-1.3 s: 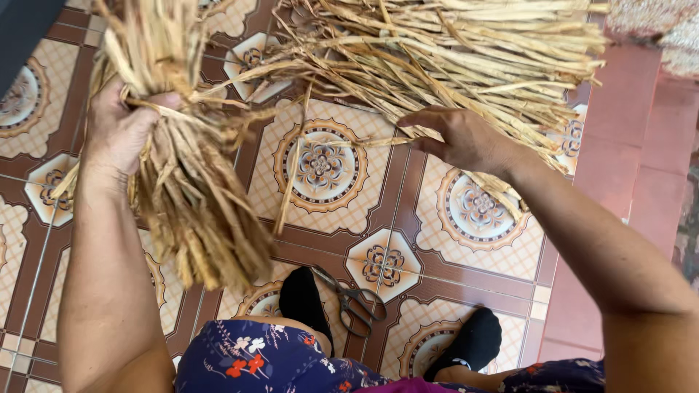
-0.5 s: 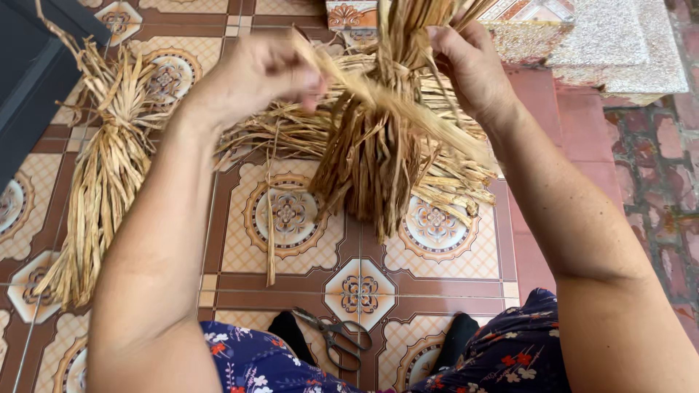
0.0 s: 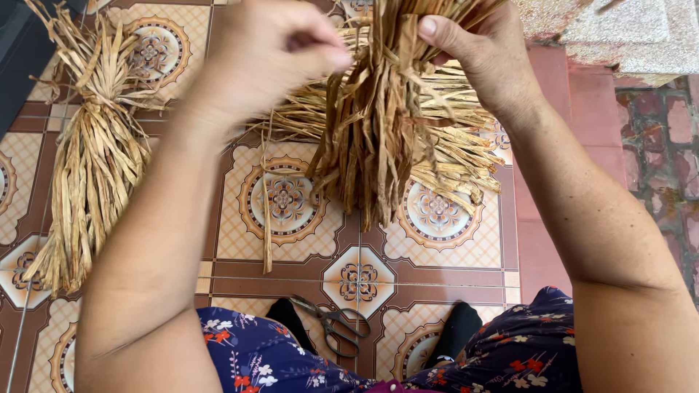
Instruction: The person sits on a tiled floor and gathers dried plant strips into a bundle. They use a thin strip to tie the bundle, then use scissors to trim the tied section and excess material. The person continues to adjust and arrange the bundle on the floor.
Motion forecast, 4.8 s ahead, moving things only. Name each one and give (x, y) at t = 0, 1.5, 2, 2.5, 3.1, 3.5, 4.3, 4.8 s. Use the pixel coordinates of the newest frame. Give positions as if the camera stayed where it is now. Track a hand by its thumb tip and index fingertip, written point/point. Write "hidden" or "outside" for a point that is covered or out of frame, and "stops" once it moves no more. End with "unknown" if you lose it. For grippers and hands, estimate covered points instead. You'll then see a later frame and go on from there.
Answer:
bundle of dried plant strips: (384, 98) (368, 106) (349, 97) (352, 108) (367, 107) (376, 113) (358, 115) (353, 117)
left hand: (330, 59)/(321, 47) (366, 59)/(335, 2) (360, 13)/outside (371, 29)/(325, 1) (385, 82)/(341, 22) (388, 101)/outside (347, 76)/outside (327, 82)/outside
right hand: (427, 25)/(423, 13) (381, 57)/(398, 63) (363, 84)/(379, 75) (377, 81)/(376, 78) (385, 68)/(387, 65) (382, 64)/(387, 61) (398, 71)/(392, 66) (401, 76)/(395, 101)

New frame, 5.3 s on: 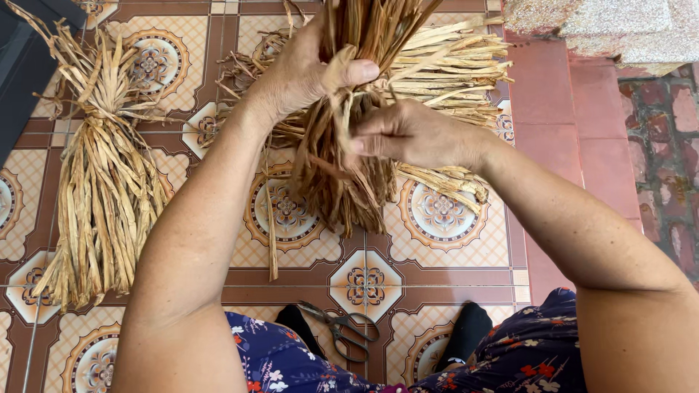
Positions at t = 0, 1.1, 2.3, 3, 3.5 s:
bundle of dried plant strips: (347, 109) (329, 114) (326, 115) (338, 118) (340, 121)
left hand: (368, 78)/(359, 27) (346, 62)/(355, 38) (350, 38)/(337, 25) (364, 51)/(346, 19) (375, 69)/(364, 31)
right hand: (360, 149)/(355, 155) (396, 120)/(379, 102) (360, 77)/(366, 78) (355, 109)/(363, 100) (353, 106)/(367, 88)

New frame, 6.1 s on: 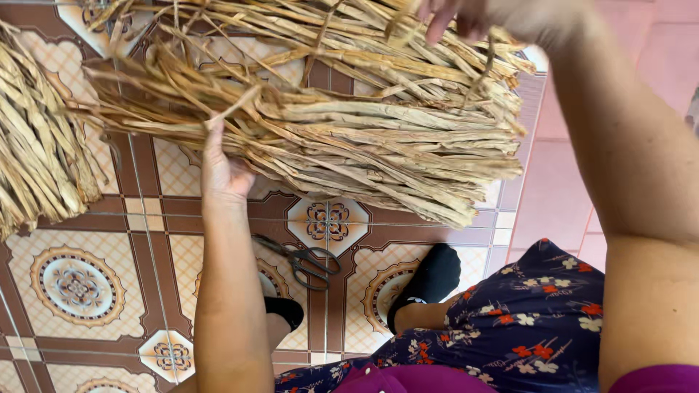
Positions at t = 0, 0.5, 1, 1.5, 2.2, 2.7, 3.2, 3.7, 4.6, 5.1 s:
bundle of dried plant strips: (317, 136) (304, 144) (316, 165) (341, 166) (338, 163) (349, 158) (341, 176) (359, 320) stops
tied bundle of dried plant strips with curly ends: (38, 136) (38, 136) (38, 136) (38, 136) (38, 136) (38, 136) (38, 136) (38, 136) (38, 136) (30, 193)
dark metal scissors: (299, 260) (299, 260) (299, 260) (299, 260) (299, 260) (299, 260) (299, 260) (299, 260) (323, 274) (304, 283)
left hand: (216, 122)/(225, 111) (340, 161)/(340, 163) (351, 219)/(356, 220) (370, 234)/(383, 248) (398, 214)/(397, 186) (383, 221)/(384, 189) (386, 224)/(383, 185) (212, 226)/(215, 202) (38, 216)/(13, 203) unknown
right hand: (427, 25)/(417, 42) (397, 128)/(402, 108) (413, 105)/(423, 67) (431, 130)/(412, 104) (422, 133)/(414, 113) (433, 99)/(417, 77) (384, 177)/(356, 149) (371, 192)/(339, 177) (351, 293)/(348, 278) (324, 300)/(320, 291)

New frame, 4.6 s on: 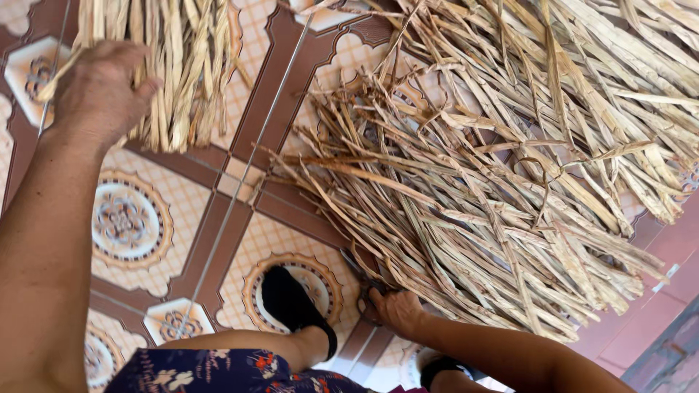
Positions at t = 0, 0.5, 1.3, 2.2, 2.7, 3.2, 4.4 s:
tied bundle of dried plant strips with curly ends: (164, 66) (140, 80) (114, 95) (232, 302) (348, 357) outside (376, 361)
dark metal scissors: (366, 284) (341, 278) (356, 267) (327, 264) outside outside outside
right hand: (379, 314)/(380, 297) (348, 303)/(346, 292) (351, 283)/(352, 275) (324, 243)/(303, 195) outside/(443, 298) outside outside

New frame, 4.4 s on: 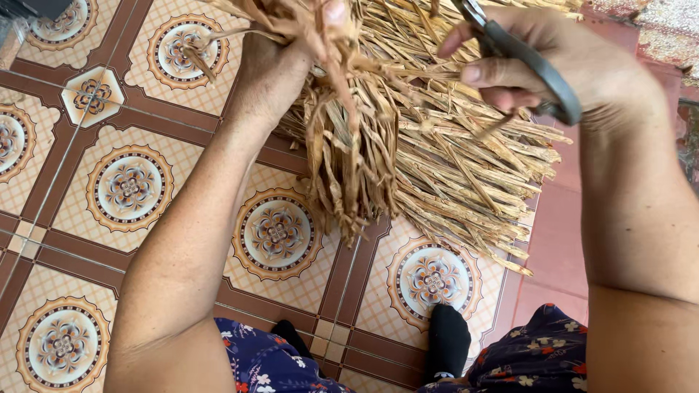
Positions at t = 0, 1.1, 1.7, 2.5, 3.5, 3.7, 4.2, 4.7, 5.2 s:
tied bundle of dried plant strips with curly ends: (341, 98) (353, 103) (359, 94) (350, 98) (310, 79) (301, 71) (342, 73) (341, 83) (340, 84)
dark metal scissors: (508, 49) (399, 69) (453, 40) (444, 64) (442, 215) (413, 246) stops
left hand: (334, 10)/(328, 22) (343, 21)/(342, 26) (354, 22)/(348, 11) (370, 48)/(359, 13) (275, 12)/(276, 6) (286, 31)/(279, 13) (308, 67)/(300, 36) (327, 70)/(320, 45) (331, 56)/(316, 48)
right hand: (462, 75)/(449, 55) (380, 95)/(402, 69) (410, 77)/(434, 51) (414, 87)/(420, 65) (414, 213)/(416, 207) (415, 263)/(415, 251) (389, 220)/(396, 214) (394, 81)/(379, 81) (379, 78)/(379, 73)

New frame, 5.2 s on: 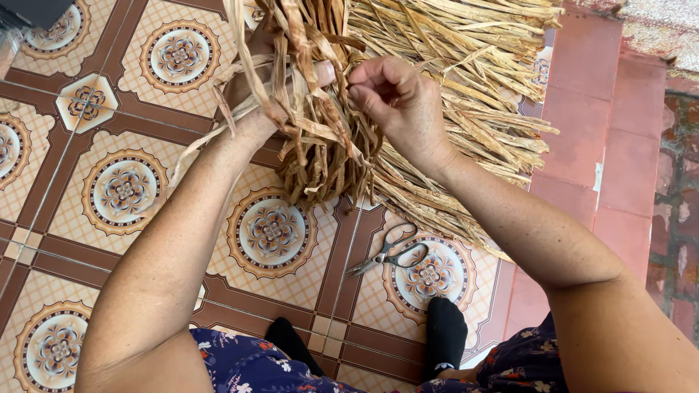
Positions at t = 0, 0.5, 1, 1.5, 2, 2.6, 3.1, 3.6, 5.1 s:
tied bundle of dried plant strips with curly ends: (319, 98) (325, 106) (395, 89) (428, 135) (418, 158) (414, 163) (406, 162) (400, 165) (402, 174)
left hand: (309, 73)/(293, 66) (327, 74)/(313, 43) (394, 126)/(381, 82) (439, 159)/(424, 67) (436, 171)/(412, 119) (427, 165)/(426, 165) (419, 150)/(406, 135) (411, 166)/(414, 145) (405, 133)/(401, 124)
right hand: (356, 90)/(356, 85) (371, 88)/(367, 85) (426, 112)/(436, 108) (447, 167)/(456, 155) (450, 162)/(452, 152) (446, 175)/(452, 167) (451, 170)/(452, 163) (452, 173)/(452, 168) (440, 191)/(447, 192)

